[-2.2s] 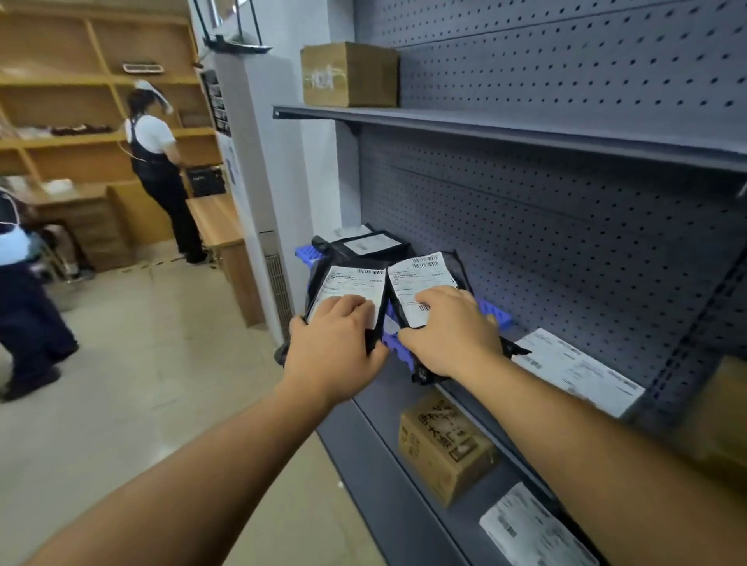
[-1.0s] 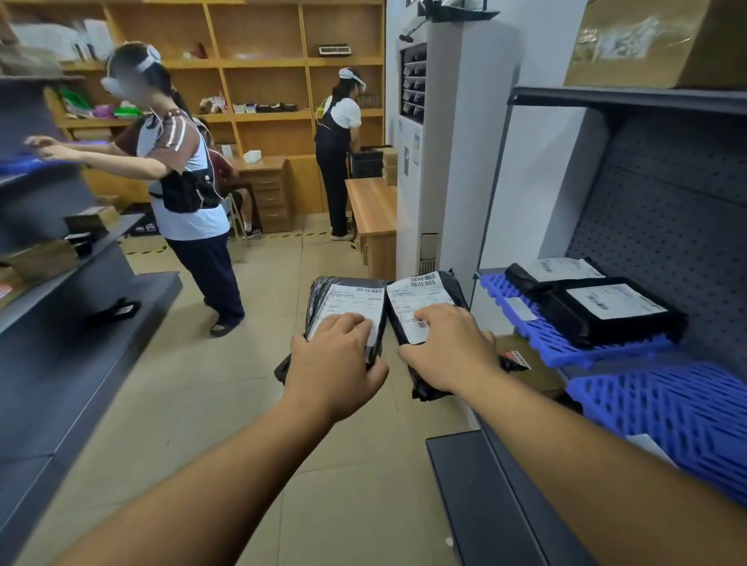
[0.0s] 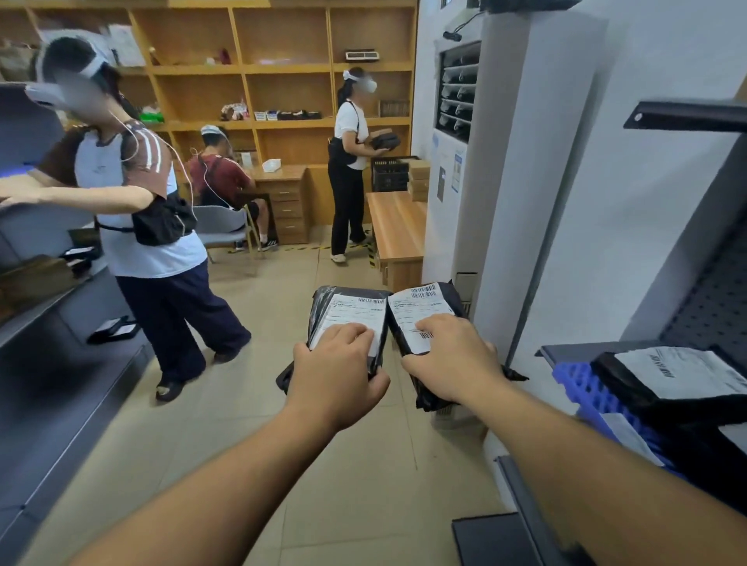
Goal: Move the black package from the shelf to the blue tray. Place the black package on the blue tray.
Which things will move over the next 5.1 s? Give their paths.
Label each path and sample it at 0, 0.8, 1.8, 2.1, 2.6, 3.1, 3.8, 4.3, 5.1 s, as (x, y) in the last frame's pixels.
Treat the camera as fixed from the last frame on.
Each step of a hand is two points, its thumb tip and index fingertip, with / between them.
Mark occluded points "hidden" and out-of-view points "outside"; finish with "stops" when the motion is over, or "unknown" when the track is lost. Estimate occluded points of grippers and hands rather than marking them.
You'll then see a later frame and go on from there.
black package with white label: (344, 335) (455, 283) (663, 313) (694, 331) (686, 342) (684, 338) (670, 340) (670, 340) hidden
black package with double-barcode label: (430, 333) (531, 305) outside outside outside outside outside outside hidden
left hand: (379, 367)/(371, 339) (468, 309)/(470, 289) (661, 335)/(687, 314) (681, 352)/(713, 333) (699, 354)/(736, 329) (698, 347)/(732, 328) outside outside unknown
right hand: (407, 353)/(416, 332) (493, 305)/(515, 291) (694, 345)/(746, 344) (728, 368)/outside outside (746, 370)/outside outside unknown

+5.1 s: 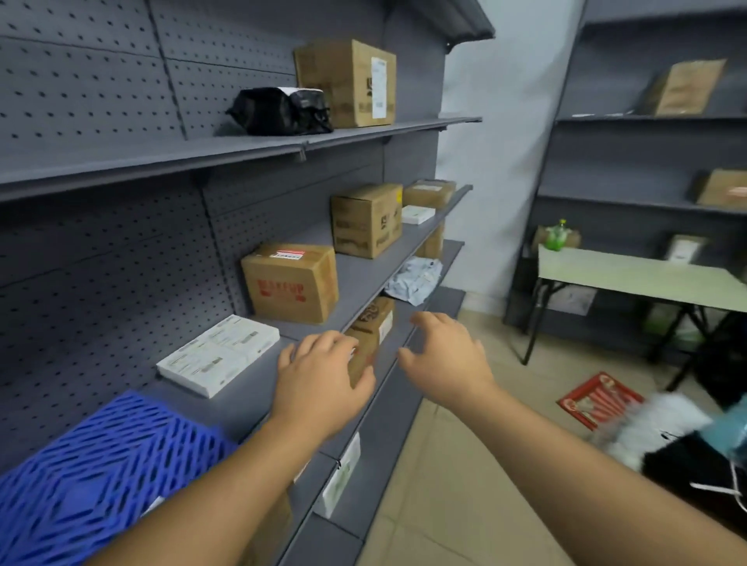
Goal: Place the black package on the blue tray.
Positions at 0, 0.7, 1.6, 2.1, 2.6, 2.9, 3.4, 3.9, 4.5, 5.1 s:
left hand: (368, 366)/(359, 347) (512, 306)/(500, 289) (551, 229)/(548, 212) (528, 210)/(524, 197) (510, 182)/(504, 169) (487, 176)/(479, 165) (439, 148)/(431, 130) (396, 106)/(385, 86) (313, 59)/(293, 47) (302, 88)/(299, 99)
right hand: (401, 345)/(410, 319) (548, 306)/(560, 284) (580, 226)/(592, 210) (545, 207)/(557, 195) (526, 176)/(528, 167) (504, 164)/(499, 157) (442, 133)/(439, 120) (386, 106)/(379, 90) (327, 74)/(315, 75) (314, 82)/(306, 95)

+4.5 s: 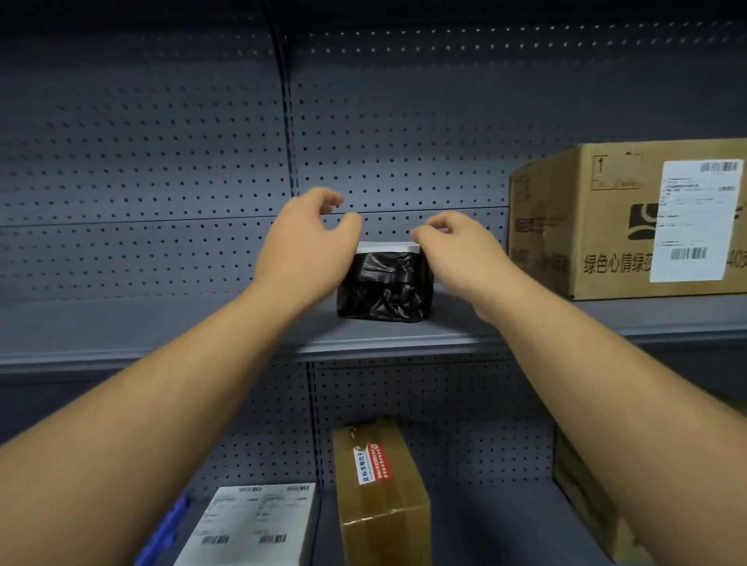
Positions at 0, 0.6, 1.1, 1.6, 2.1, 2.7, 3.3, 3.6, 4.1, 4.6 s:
small bulky black package: (385, 281) (384, 281) (345, 266) (178, 260) outside outside hidden hidden hidden outside
left hand: (352, 211)/(347, 196) (376, 247)/(380, 260) (337, 220)/(332, 223) (150, 197)/(138, 184) outside unknown
right hand: (420, 225)/(421, 224) (398, 238)/(400, 254) (356, 222)/(362, 227) (200, 208)/(214, 199) outside outside outside unknown

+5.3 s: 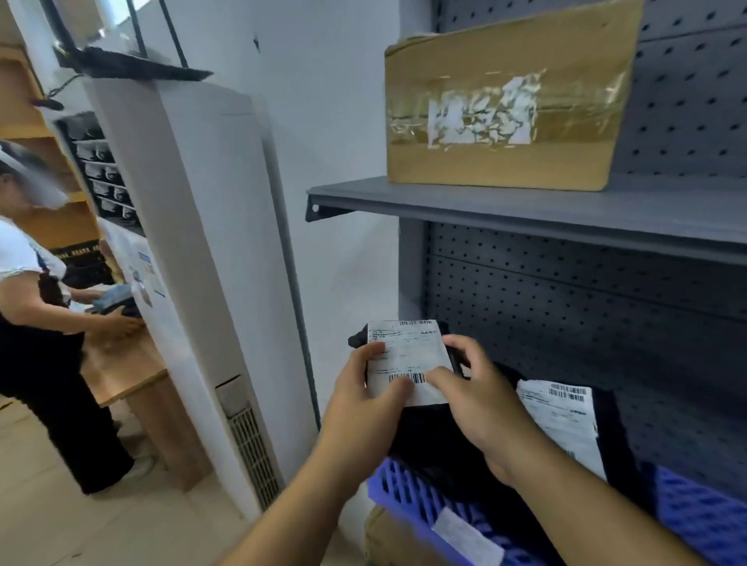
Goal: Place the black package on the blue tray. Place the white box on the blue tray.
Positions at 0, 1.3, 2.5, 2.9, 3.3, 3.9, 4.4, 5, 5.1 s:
small bulky black package: (411, 376) (523, 404) (491, 384) stops
left hand: (408, 379)/(394, 343) (477, 370)/(470, 341) outside/(722, 511) outside outside unknown
right hand: (430, 369)/(434, 339) (558, 392)/(587, 360) outside outside outside unknown

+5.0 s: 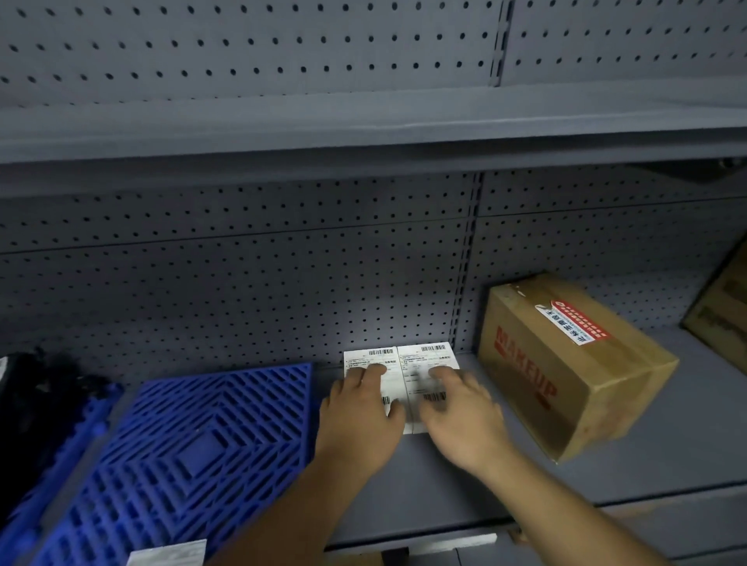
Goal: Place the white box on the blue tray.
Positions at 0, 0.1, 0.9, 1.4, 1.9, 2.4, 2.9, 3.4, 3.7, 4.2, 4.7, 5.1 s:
small white labelled box: (375, 389) (375, 389) (374, 388) (365, 405) (370, 423) (374, 419) (326, 427) (220, 443) (196, 445) (171, 438) (146, 433) (157, 432)
small white labelled box: (431, 383) (431, 383) (435, 381) (446, 397) (459, 417) (471, 410) (429, 409) (325, 425) (304, 421) (282, 417) (238, 419) (239, 424)
left hand: (395, 397)/(382, 363) (401, 396)/(389, 364) (417, 410)/(404, 372) (411, 443)/(393, 417) (420, 456)/(405, 411) (431, 445)/(403, 396) (384, 462)/(355, 415) (247, 492)/(238, 432) (224, 485)/(211, 428) (193, 470)/(180, 421) (157, 464)/(155, 411) (155, 470)/(161, 410)
right hand: (423, 396)/(430, 364) (423, 393)/(426, 362) (420, 384)/(413, 368) (418, 410)/(427, 380) (426, 447)/(435, 406) (438, 441)/(449, 391) (390, 448)/(406, 392) (266, 470)/(297, 411) (241, 465)/(274, 408) (217, 462)/(252, 405) (169, 450)/(206, 404) (168, 454)/(199, 410)

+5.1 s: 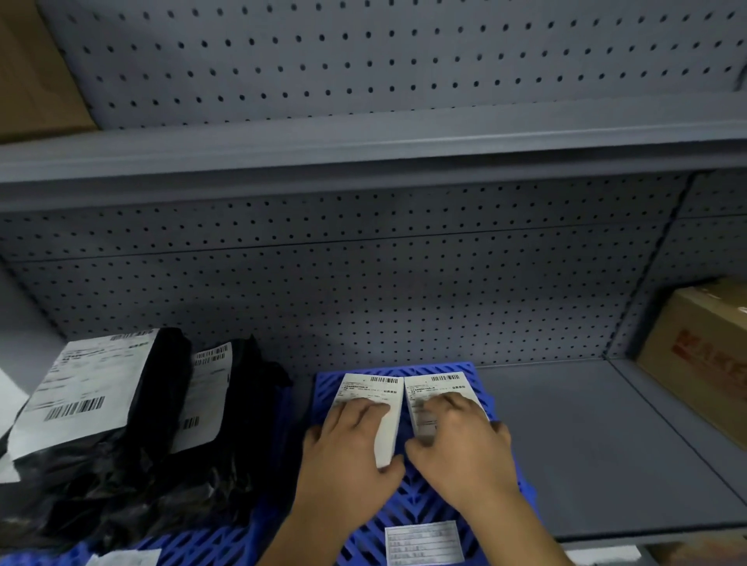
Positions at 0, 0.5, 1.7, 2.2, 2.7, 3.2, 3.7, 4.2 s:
small white labelled box: (445, 414) (443, 422) (450, 431) stops
left hand: (401, 450)/(387, 395) (401, 443)/(387, 394) (476, 482)/(449, 432) (536, 543)/(507, 478) outside outside outside outside
right hand: (413, 436)/(419, 398) (420, 427)/(423, 402) (493, 465)/(484, 428) (569, 516)/(560, 480) outside/(654, 558) outside outside outside

